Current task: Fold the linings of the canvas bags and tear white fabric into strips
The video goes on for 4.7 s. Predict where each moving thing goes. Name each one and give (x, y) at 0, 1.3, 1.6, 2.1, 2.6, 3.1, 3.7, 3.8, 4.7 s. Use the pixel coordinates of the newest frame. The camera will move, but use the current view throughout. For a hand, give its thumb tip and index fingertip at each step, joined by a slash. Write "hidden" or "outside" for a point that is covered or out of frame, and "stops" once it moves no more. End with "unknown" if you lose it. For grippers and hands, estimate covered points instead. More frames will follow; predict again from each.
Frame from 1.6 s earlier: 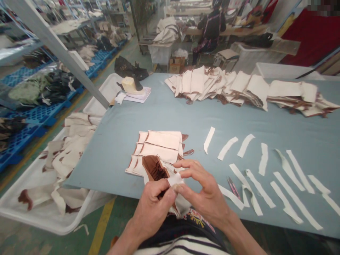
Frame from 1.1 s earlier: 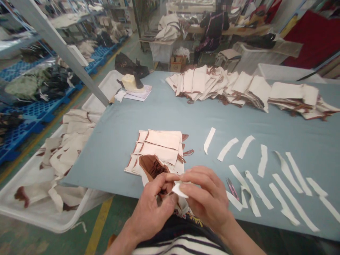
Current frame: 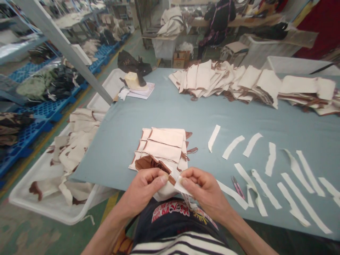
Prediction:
cream canvas bag with brown lining: (164, 180) (164, 182) (163, 182) (163, 181) (166, 187) (167, 188) (159, 186) (158, 185) (161, 184)
left hand: (169, 177)/(165, 190) (166, 175)/(163, 187) (164, 171)/(167, 182) (168, 182)/(164, 185) (165, 188)/(161, 195) (167, 179)/(164, 176) (164, 175)/(156, 186) (163, 177)/(155, 188) (164, 180)/(152, 191)
right hand: (179, 177)/(182, 187) (174, 175)/(174, 182) (174, 174)/(173, 179) (172, 177)/(173, 183) (167, 183)/(173, 189) (170, 180)/(173, 180) (170, 190)/(168, 193) (169, 193)/(166, 194) (171, 192)/(174, 198)

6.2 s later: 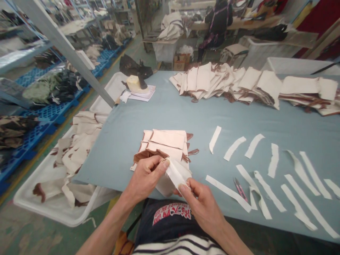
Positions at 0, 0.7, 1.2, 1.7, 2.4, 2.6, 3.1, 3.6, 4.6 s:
cream canvas bag with brown lining: (167, 174) (176, 180) (182, 189) (190, 211) (209, 225) (214, 225) (212, 222) (214, 225) (216, 239)
left hand: (168, 160)/(160, 174) (178, 176)/(166, 184) (185, 191)/(175, 200) (189, 206)/(171, 212) (207, 212)/(191, 216) (203, 207)/(200, 213) (195, 201)/(207, 206) (190, 217)/(208, 220) (195, 226)/(197, 230)
right hand: (180, 184)/(179, 198) (212, 179)/(202, 174) (179, 211)/(183, 183) (184, 210)/(204, 208) (205, 216)/(217, 211) (211, 210)/(223, 215) (207, 206)/(219, 213) (207, 206)/(211, 219) (213, 219)/(217, 234)

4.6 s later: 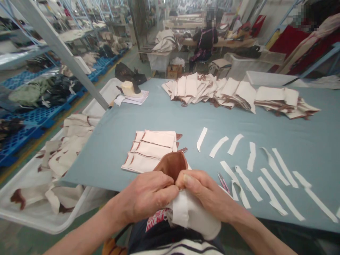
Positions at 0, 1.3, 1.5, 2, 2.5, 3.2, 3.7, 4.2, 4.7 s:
cream canvas bag with brown lining: (184, 198) (181, 210) (177, 204) (177, 219) (175, 221) (171, 229) (169, 219) (169, 201) (162, 195)
left hand: (169, 192)/(172, 198) (182, 198)/(164, 192) (170, 197)/(157, 195) (185, 213)/(164, 221) (186, 238)/(166, 240) (161, 238)/(147, 241) (146, 210)/(142, 209) (150, 201)/(139, 204) (148, 186)/(145, 183)
right hand: (179, 179)/(186, 196) (183, 209)/(195, 218) (184, 194)/(192, 207) (185, 212)/(188, 221) (187, 254)/outside (164, 229)/(178, 218) (151, 204)/(177, 197) (201, 177)/(186, 182) (176, 192)/(182, 193)

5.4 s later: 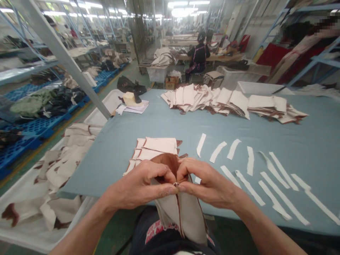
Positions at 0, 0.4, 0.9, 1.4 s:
left hand: (177, 188)/(172, 192) (166, 189)/(164, 196) (165, 190)/(166, 198) (170, 186)/(174, 193)
right hand: (175, 185)/(183, 187) (170, 202)/(180, 191) (169, 196)/(180, 193) (184, 188)/(187, 190)

